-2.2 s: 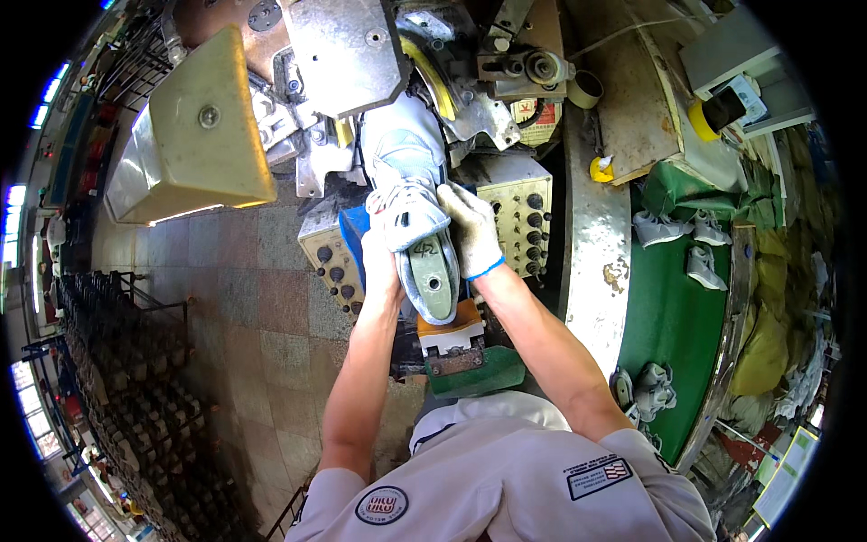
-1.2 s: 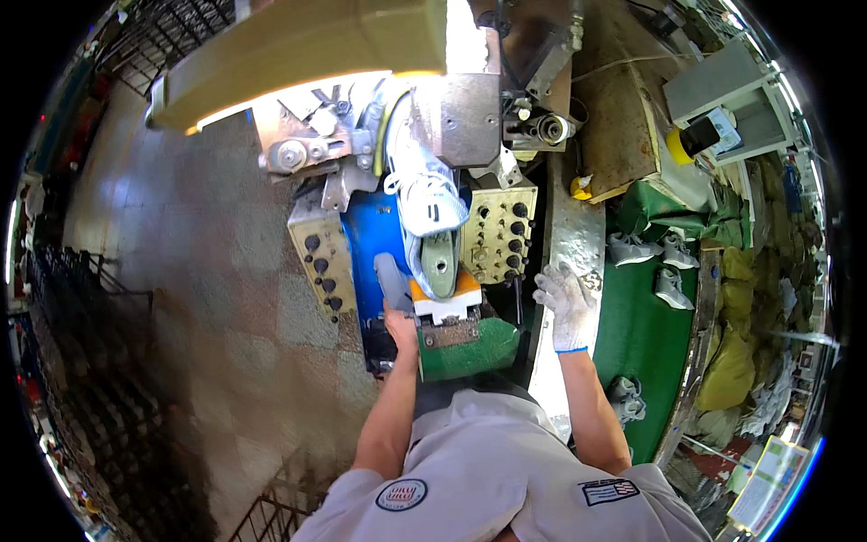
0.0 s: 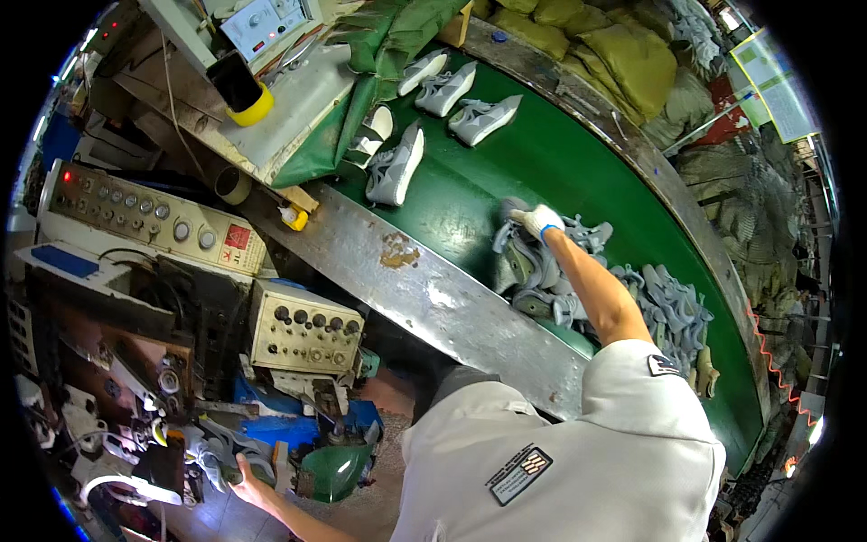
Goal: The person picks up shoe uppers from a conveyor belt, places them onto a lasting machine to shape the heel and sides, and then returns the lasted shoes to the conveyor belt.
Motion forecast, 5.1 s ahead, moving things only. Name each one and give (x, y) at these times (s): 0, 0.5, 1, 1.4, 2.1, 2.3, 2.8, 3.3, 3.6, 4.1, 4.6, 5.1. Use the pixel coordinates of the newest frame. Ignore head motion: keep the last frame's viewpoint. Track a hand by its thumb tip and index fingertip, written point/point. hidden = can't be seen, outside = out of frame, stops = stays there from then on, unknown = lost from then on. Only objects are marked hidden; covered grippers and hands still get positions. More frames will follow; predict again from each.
grey sneaker upper on a last: (224, 454) (240, 460) (240, 460) (240, 460) (268, 455) (276, 454) (296, 450) (322, 442) (323, 509) (366, 381) (489, 309) (611, 286)
grey sneaker upper on a last: (394, 167) (395, 165) (333, 359) (242, 454) (219, 444) (219, 441) (228, 445) (228, 445) (228, 445) (228, 445) (228, 445) hidden
left hand: (238, 458)/(225, 460) (285, 497)/(281, 492) (261, 423)/(257, 409) (230, 457)/(225, 449) (229, 445)/(233, 427) (229, 442)/(231, 425) (303, 452)/(295, 459) (337, 448)/(330, 450) (335, 532)/(320, 520) (260, 449)/(265, 437) (458, 239)/(469, 251) (444, 251)/(443, 257)
right hand: (512, 216)/(530, 219) (385, 176)/(423, 168) (351, 324)/(337, 341) (248, 422)/(244, 412) (222, 418)/(217, 410) (224, 410)/(223, 412) (258, 392)/(256, 374) (288, 384)/(281, 373) (288, 438)/(281, 417) (354, 337)/(341, 342) (488, 272)/(470, 271) (602, 236)/(623, 241)

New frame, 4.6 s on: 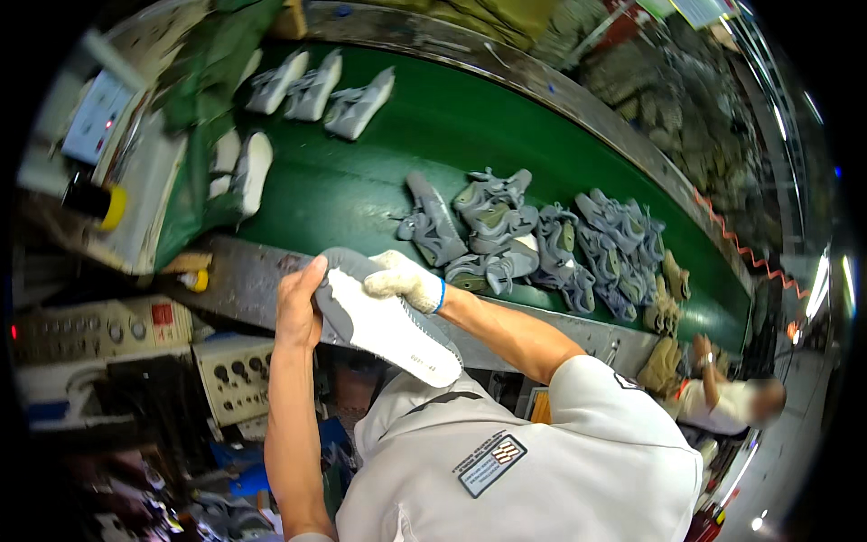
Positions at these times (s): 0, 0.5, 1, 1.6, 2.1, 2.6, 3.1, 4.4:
grey sneaker upper on a last: (386, 318) (538, 248) stops
grey sneaker upper on a last: (230, 518) hidden hidden hidden hidden hidden hidden outside
grey sneaker upper on a last: (359, 106) (359, 106) (368, 107) (237, 409) (223, 525) (210, 527) (210, 522) (220, 534)
left hand: (321, 259)/(340, 264) (332, 264)/(337, 269) (320, 366)/(326, 367) (205, 409)/(213, 394) (221, 525)/(217, 519) (227, 511)/(222, 496) (226, 503)/(224, 485) (323, 539)/outside
right hand: (365, 283)/(352, 284) (511, 183)/(539, 180) (363, 110)/(387, 111) (254, 365)/(249, 372) (212, 488)/(213, 479) (201, 490)/(204, 491) (201, 485)/(205, 483) (272, 532)/(252, 507)

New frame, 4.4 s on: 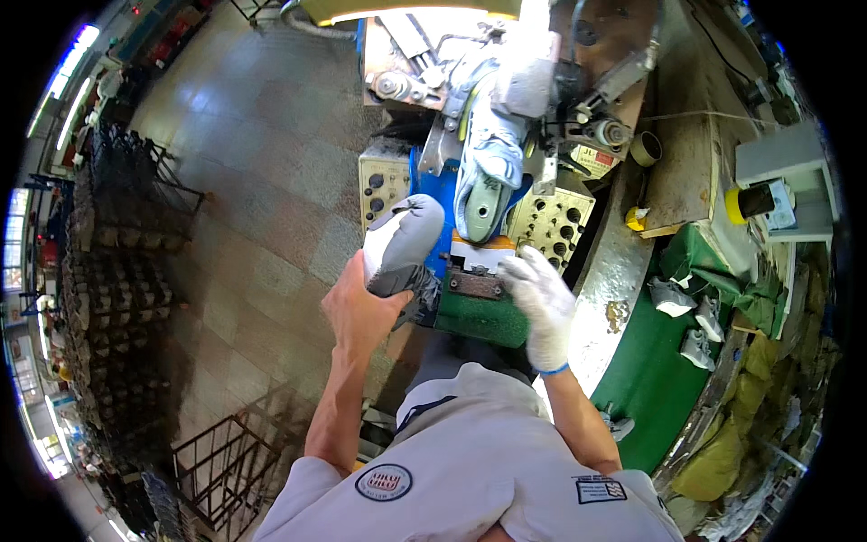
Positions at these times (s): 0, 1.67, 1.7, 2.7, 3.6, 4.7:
grey sneaker upper on a last: (401, 247) (617, 432) (615, 436) hidden hidden hidden
grey sneaker upper on a last: (696, 350) (696, 350) (696, 350) (689, 342) (620, 291) (495, 146)
left hand: (404, 293)/(368, 253) (662, 401)/(647, 404) (659, 404)/(644, 407) (546, 336)/(542, 338) (569, 219)/(563, 223) (462, 157)/(473, 152)
right hand: (522, 284)/(531, 251) (659, 414)/(655, 406) (657, 419)/(652, 414) (681, 331)/(672, 351) (606, 292)/(591, 278) (511, 152)/(499, 146)

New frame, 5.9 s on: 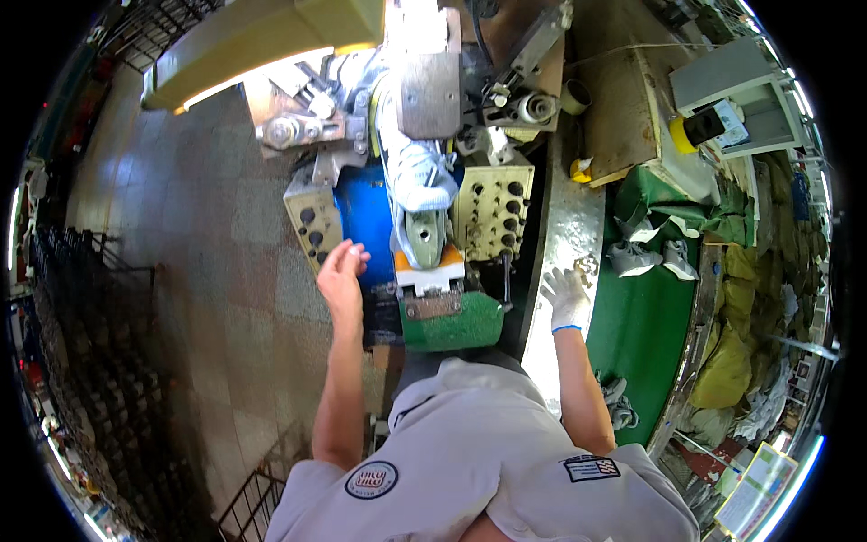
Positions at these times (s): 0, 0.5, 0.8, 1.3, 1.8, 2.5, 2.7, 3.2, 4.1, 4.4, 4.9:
grey sneaker upper on a last: hidden (405, 234) (408, 217) (460, 333) (601, 356) hidden hidden hidden hidden hidden hidden
grey sneaker upper on a last: (415, 176) (415, 176) (415, 176) (415, 176) (390, 158) hidden hidden hidden hidden hidden hidden
grey sneaker upper on a last: (633, 259) (633, 259) (633, 259) (633, 259) (633, 259) (618, 289) (611, 303) (446, 241) (400, 184) (403, 183) (413, 186)
left hand: (353, 249)/(352, 242) (396, 296)/(414, 288) (392, 305)/(383, 292) (407, 327)/(408, 296) (378, 192)/(345, 159) (377, 264)/(369, 259) (441, 241)/(434, 231) (393, 208)/(392, 202) (376, 189)/(391, 182) (374, 184)/(397, 195) (378, 216)/(379, 210)
right hand: (576, 275)/(564, 268) (560, 290)/(555, 286) (569, 275)/(563, 269) (542, 273)/(503, 246) (610, 312)/(609, 316) (615, 293)/(606, 288) (608, 314)/(590, 296) (477, 217)/(457, 211) (429, 163)/(419, 156) (431, 163)/(416, 170) (471, 172)/(446, 178)

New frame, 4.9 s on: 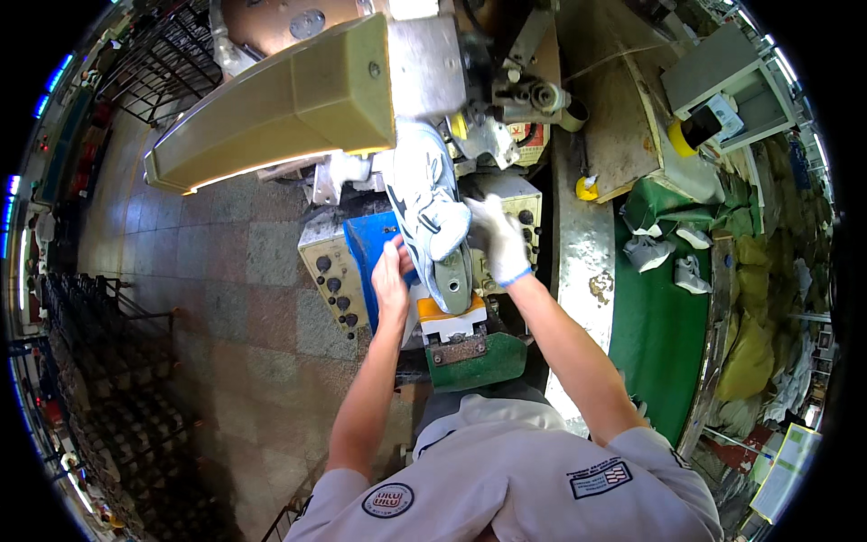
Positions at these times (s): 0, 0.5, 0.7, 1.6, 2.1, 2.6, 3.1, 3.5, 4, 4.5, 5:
grey sneaker upper on a last: hidden (422, 299) (407, 306) (624, 351) (639, 388) stops
grey sneaker upper on a last: (431, 217) (431, 217) (431, 217) (411, 244) (407, 288) (407, 288) (407, 288) hidden hidden hidden (400, 308)
grey sneaker upper on a last: (648, 252) (648, 252) (648, 252) (648, 252) (645, 252) (619, 305) (474, 259) (432, 225) (424, 224) (425, 226) (432, 257)
left hand: (394, 253)/(394, 246) (429, 316)/(410, 293) (424, 333)/(390, 319) (438, 249)/(398, 219) (358, 328)/(349, 321) (508, 252)/(500, 243) (402, 242)/(391, 228) (390, 231)/(395, 222) (391, 232)/(405, 225) (384, 237)/(406, 238) (423, 325)/(403, 331)
right hand: (488, 198)/(462, 207) (566, 282)/(554, 274) (568, 281)/(555, 270) (629, 309)/(630, 308) (633, 247)/(642, 273) (612, 300)/(591, 283) (490, 238)/(465, 229) (450, 205)/(436, 199) (449, 207)/(432, 205) (456, 207)/(444, 206) (570, 276)/(554, 268)

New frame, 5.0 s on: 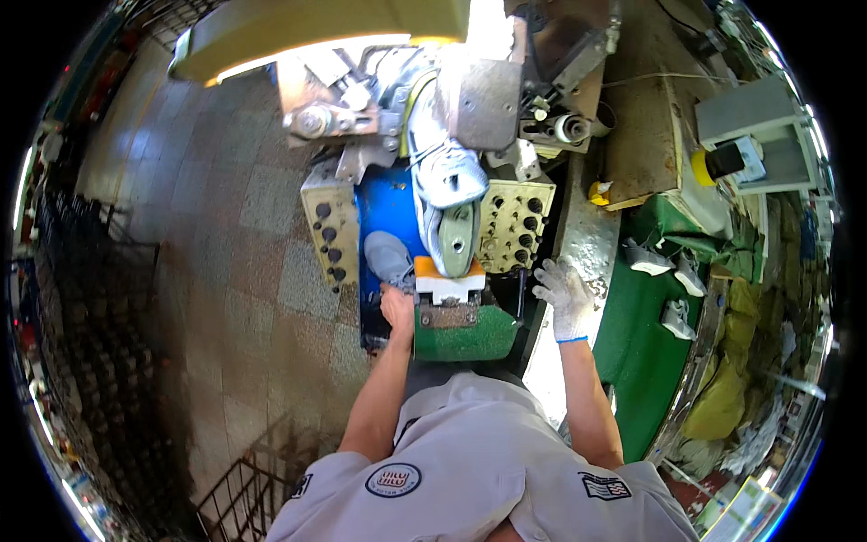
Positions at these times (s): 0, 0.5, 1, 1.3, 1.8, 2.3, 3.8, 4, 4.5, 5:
grey sneaker upper on a last: (390, 264) (356, 320) (561, 330) (622, 395) (600, 405) (600, 405) hidden hidden hidden hidden
grey sneaker upper on a last: (444, 183) (444, 183) (444, 183) (406, 181) (401, 281) (401, 281) (401, 281) (401, 281) (401, 274) (401, 267)
grey sneaker upper on a last: (677, 320) (677, 320) (677, 320) (677, 320) (677, 320) (669, 324) (431, 180) (429, 180) (435, 187) (447, 181)
left hand: (410, 286)/(388, 288) (361, 351)/(349, 317) (393, 231)/(361, 212) (418, 199)/(382, 173) (395, 235)/(378, 244) (388, 269)/(374, 269) (393, 166)/(424, 174) (393, 164)/(424, 176) (399, 166)/(428, 181) (406, 305)/(387, 275)
right hand: (572, 268)/(557, 257) (571, 279)/(550, 259) (607, 294)/(595, 286) (643, 362)/(634, 364) (656, 341)/(651, 353) (669, 327)/(664, 319) (477, 160)/(461, 158) (474, 163)/(458, 160) (468, 158)/(453, 167) (574, 261)/(559, 248)

